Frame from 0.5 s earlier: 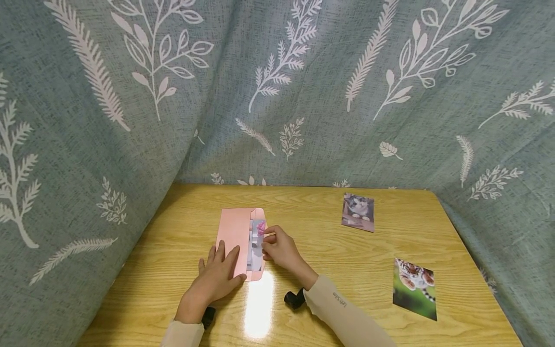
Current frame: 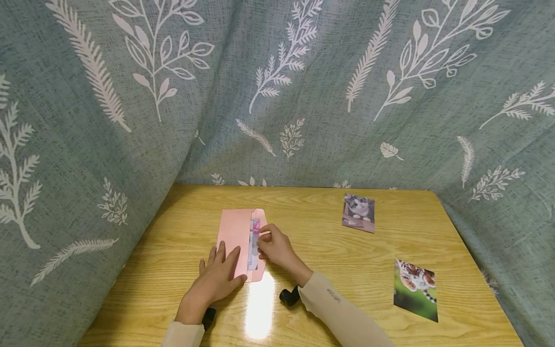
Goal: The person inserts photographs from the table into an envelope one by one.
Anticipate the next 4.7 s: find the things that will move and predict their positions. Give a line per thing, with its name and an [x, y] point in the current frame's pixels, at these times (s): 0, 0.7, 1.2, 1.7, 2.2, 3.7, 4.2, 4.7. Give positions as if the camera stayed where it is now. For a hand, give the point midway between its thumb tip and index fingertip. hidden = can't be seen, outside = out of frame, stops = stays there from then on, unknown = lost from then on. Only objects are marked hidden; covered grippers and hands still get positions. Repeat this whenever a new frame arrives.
right hand: [251, 236] [245, 235] [245, 236] [253, 234] [281, 221] [362, 200] [363, 202] [368, 201]

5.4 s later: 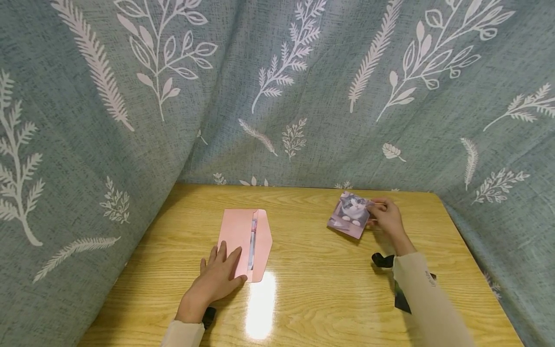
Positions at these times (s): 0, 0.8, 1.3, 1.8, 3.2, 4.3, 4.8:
gray kitten photo: [350, 215] [324, 218] [306, 223] [291, 226] [272, 235] [264, 239] [262, 240]
right hand: [360, 203] [334, 204] [317, 207] [301, 210] [279, 217] [267, 221] [261, 221]

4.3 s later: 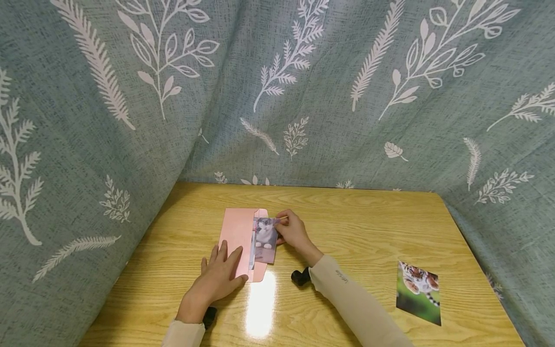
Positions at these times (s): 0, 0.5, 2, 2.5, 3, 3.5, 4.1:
right hand: [268, 221] [262, 221] [266, 231] [262, 232] [257, 232] [253, 232] [249, 232]

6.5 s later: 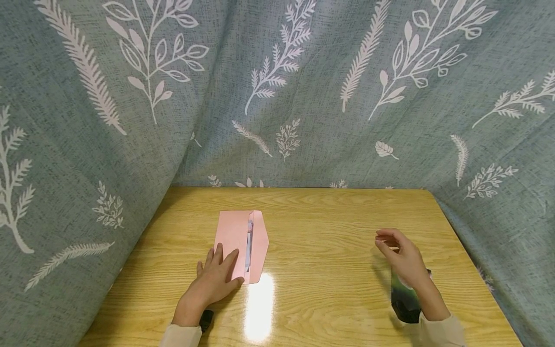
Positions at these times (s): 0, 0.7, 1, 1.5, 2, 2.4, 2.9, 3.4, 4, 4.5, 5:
tiger cub photo: [402, 291] [402, 291] [413, 287] [414, 288] [416, 287] [413, 290] [401, 281] [382, 267] [353, 253] [331, 243] [312, 237]
right hand: [368, 236] [410, 260] [415, 269] [414, 273] [417, 271] [417, 268] [408, 259] [389, 247] [359, 233] [338, 223] [318, 216]

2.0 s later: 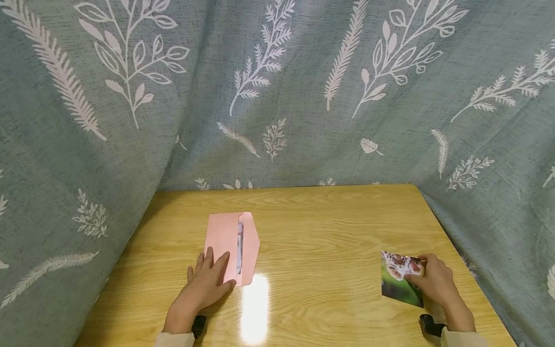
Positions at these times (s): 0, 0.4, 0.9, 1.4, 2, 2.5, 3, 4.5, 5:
tiger cub photo: [402, 279] [399, 282] [388, 273] [368, 261] [340, 249] [319, 240] [299, 235] [259, 233] [255, 237]
right hand: [405, 264] [404, 260] [395, 252] [377, 241] [348, 229] [327, 220] [307, 215] [267, 215] [262, 218]

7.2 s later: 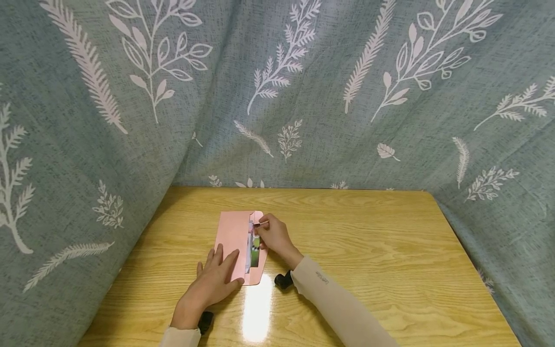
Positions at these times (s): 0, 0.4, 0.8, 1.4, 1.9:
right hand: [251, 225] [258, 230] [256, 234] [249, 235] [246, 235]

